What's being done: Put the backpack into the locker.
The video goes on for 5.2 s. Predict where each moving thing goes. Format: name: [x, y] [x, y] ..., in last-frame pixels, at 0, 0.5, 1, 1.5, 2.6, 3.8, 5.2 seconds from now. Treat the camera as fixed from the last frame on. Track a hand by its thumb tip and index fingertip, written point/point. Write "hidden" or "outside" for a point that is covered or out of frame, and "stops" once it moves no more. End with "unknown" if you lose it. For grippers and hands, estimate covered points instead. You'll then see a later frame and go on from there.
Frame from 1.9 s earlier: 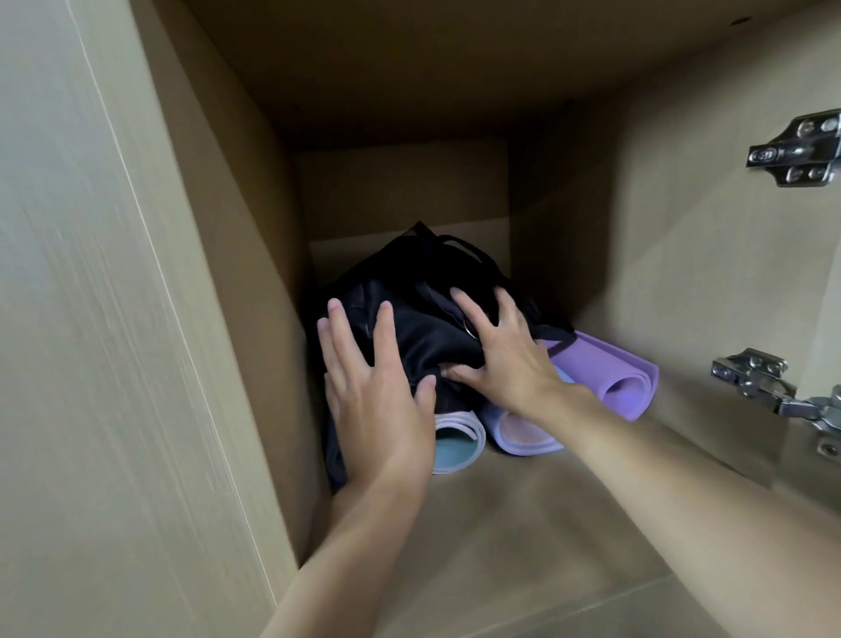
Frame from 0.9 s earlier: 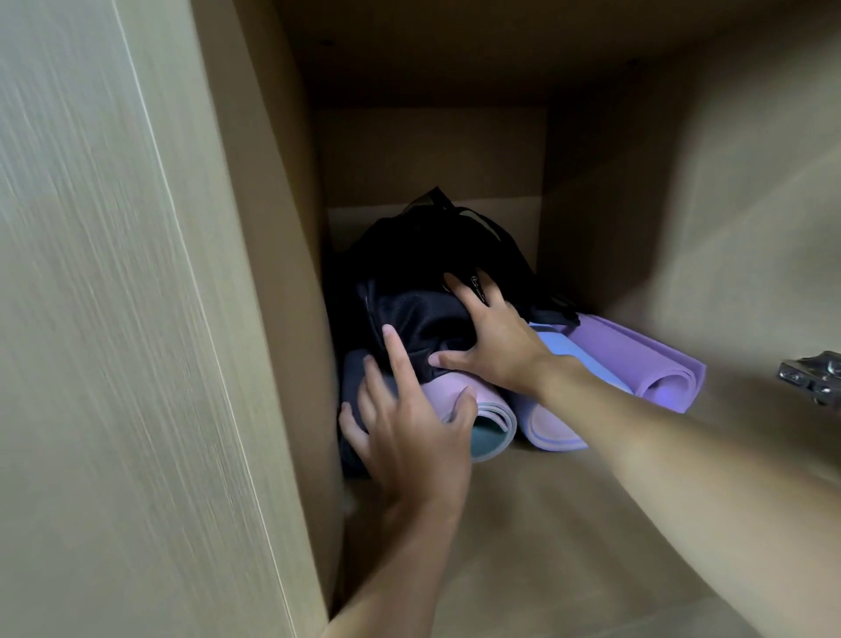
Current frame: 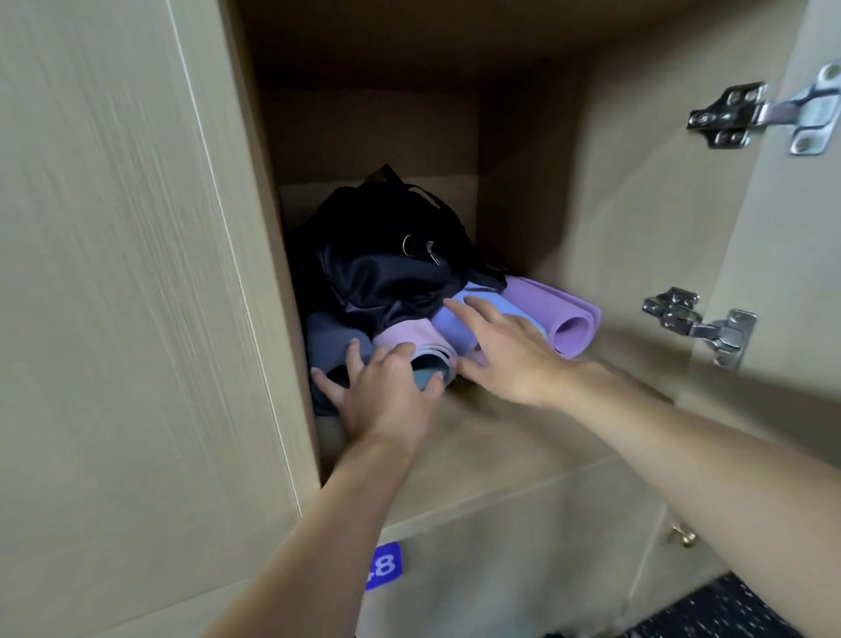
black bag with shoulder strap: hidden hidden hidden hidden hidden outside [637, 265]
left hand: [434, 368]/[411, 345] [618, 631]/[609, 587] outside outside unknown
right hand: [447, 357]/[446, 296] [674, 628]/[663, 541] outside outside unknown

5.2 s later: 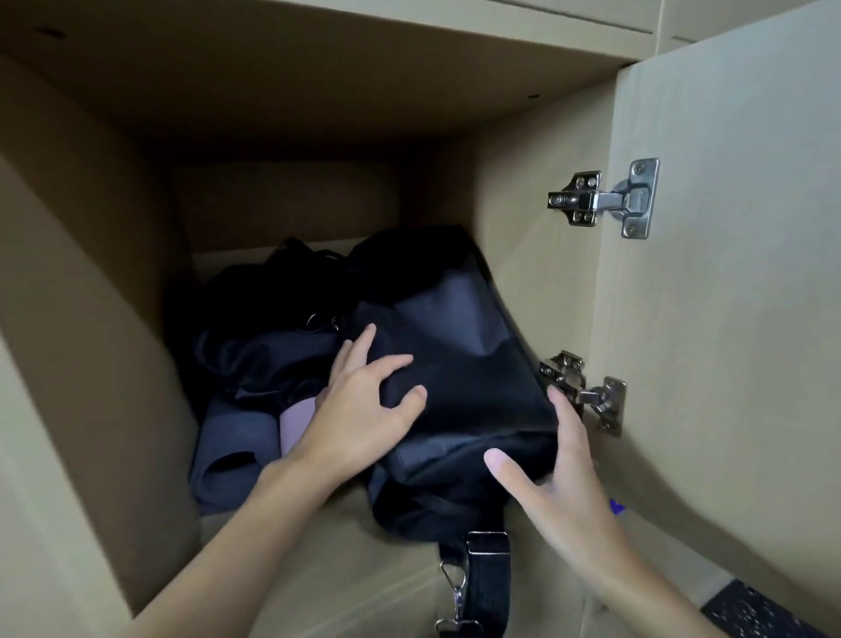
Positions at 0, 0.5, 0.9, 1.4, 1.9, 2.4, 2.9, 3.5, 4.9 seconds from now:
black bag with shoulder strap: [447, 375] [430, 373] [432, 378] [436, 383] [429, 371] [421, 338] [405, 331] [427, 345] [418, 279]
left hand: [423, 384]/[413, 350] [440, 427]/[426, 356] [466, 428]/[462, 371] [465, 432]/[471, 386] [424, 395]/[423, 394] [441, 387]/[452, 327] [389, 316]/[373, 291] [434, 353]/[428, 304] [427, 336]/[420, 298]
right hand: [484, 455]/[537, 384] [468, 385]/[509, 321] [480, 460]/[523, 400] [419, 597]/[517, 501] [503, 447]/[545, 425] [456, 338]/[474, 301] [433, 352]/[458, 287] [447, 423]/[446, 331] [440, 295]/[465, 289]

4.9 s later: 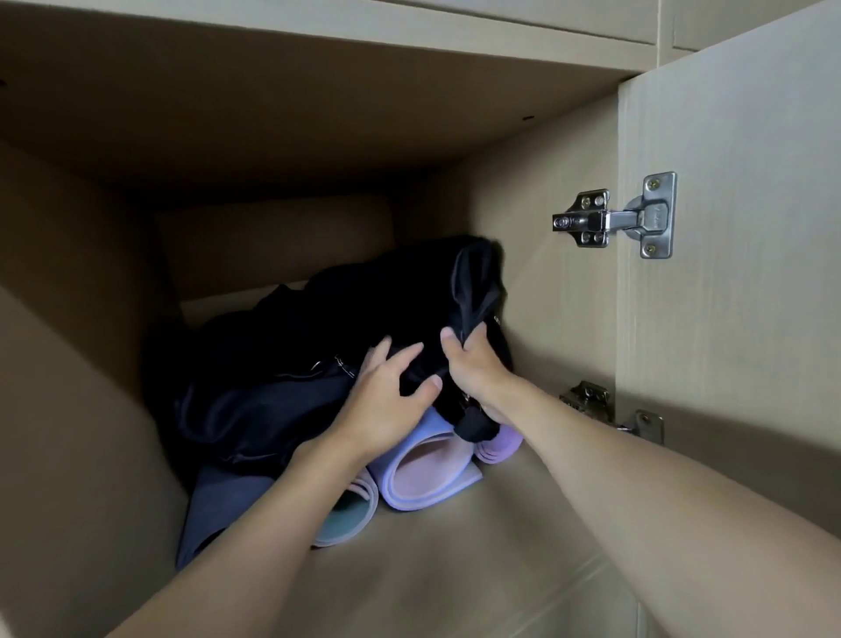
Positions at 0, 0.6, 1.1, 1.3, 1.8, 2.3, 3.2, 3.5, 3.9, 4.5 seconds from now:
black bag with shoulder strap: [420, 316] [425, 322] [426, 315] [424, 313] [424, 315] [423, 316] [443, 322] stops
left hand: [435, 376]/[423, 334] [470, 398]/[466, 333] [465, 374]/[466, 325] [456, 373]/[463, 325] [445, 410]/[452, 341] [450, 424]/[446, 347] outside outside outside outside
right hand: [444, 329]/[470, 319] [493, 434]/[490, 408] [472, 387]/[478, 361] [468, 414]/[482, 381] [478, 425]/[480, 406] [473, 400]/[475, 421] outside outside outside outside

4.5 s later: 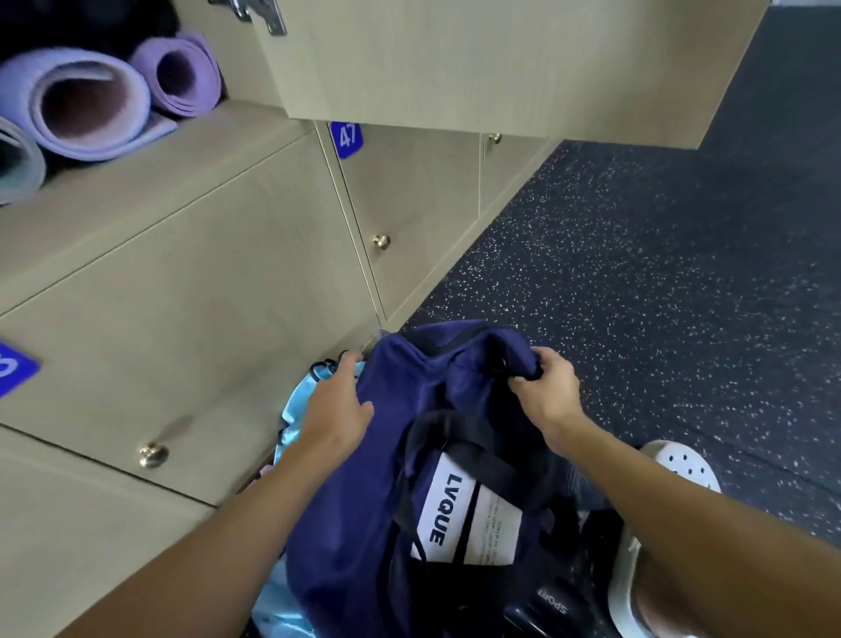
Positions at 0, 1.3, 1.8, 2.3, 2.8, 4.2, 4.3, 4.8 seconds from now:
navy blue duffel bag: [427, 480] [80, 339] outside outside outside outside outside outside
left hand: [362, 402]/[361, 373] [49, 146]/outside outside outside outside outside outside outside
right hand: [516, 380]/[514, 358] [147, 132]/[132, 58] outside outside outside [62, 113]/outside [59, 76]/outside outside

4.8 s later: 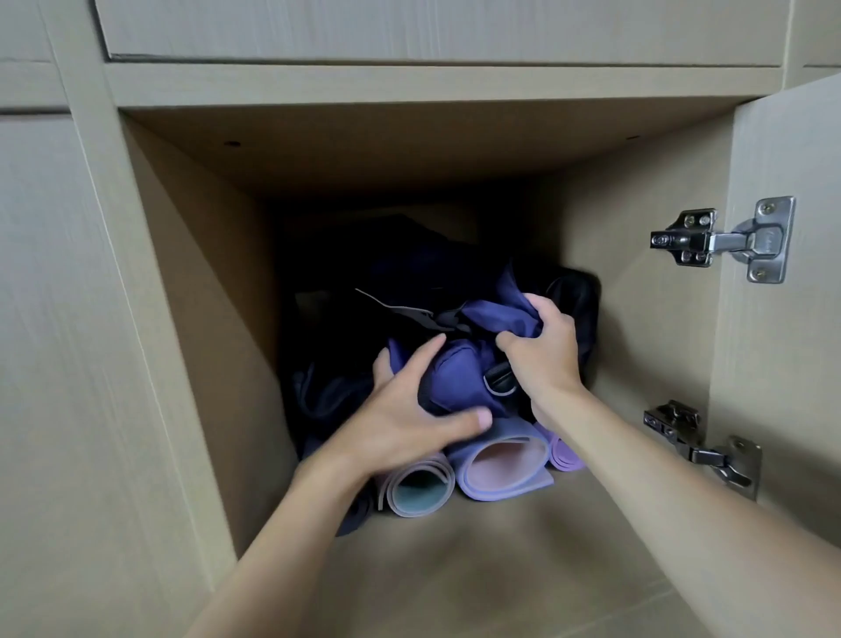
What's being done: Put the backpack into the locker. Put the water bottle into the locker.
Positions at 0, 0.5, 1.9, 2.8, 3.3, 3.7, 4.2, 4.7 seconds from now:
navy blue duffel bag: [453, 329] [440, 310] [441, 337] stops
left hand: [482, 408]/[445, 330] [430, 337]/[414, 302] [458, 458]/[431, 394] outside outside outside unknown
right hand: [501, 333]/[517, 292] [452, 356]/[505, 277] [488, 467]/[504, 391] outside outside outside unknown

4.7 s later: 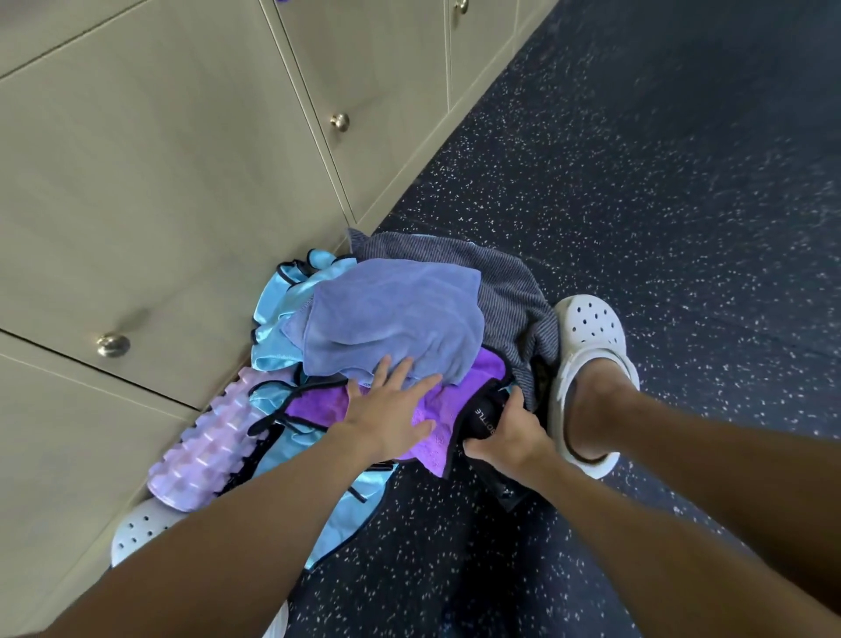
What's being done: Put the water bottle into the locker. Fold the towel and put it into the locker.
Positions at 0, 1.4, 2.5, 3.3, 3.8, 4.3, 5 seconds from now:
black sport water bottle: [497, 454] outside outside outside stops
periwinkle blue towel: [392, 320] [392, 320] [392, 320] [392, 320] [412, 323] [422, 333] [410, 364]
dark gray ribbed towel: [510, 300] [510, 300] [510, 300] [510, 300] [510, 300] [510, 300] [483, 327]
left hand: [432, 420]/[437, 369] outside outside outside [393, 310]/[374, 256] [411, 345]/[398, 293] [415, 378]/[405, 331]
right hand: [458, 443]/[511, 389] outside outside [227, 51]/[221, 41] [447, 288]/[453, 278] [452, 361]/[460, 320] [476, 367]/[498, 337]

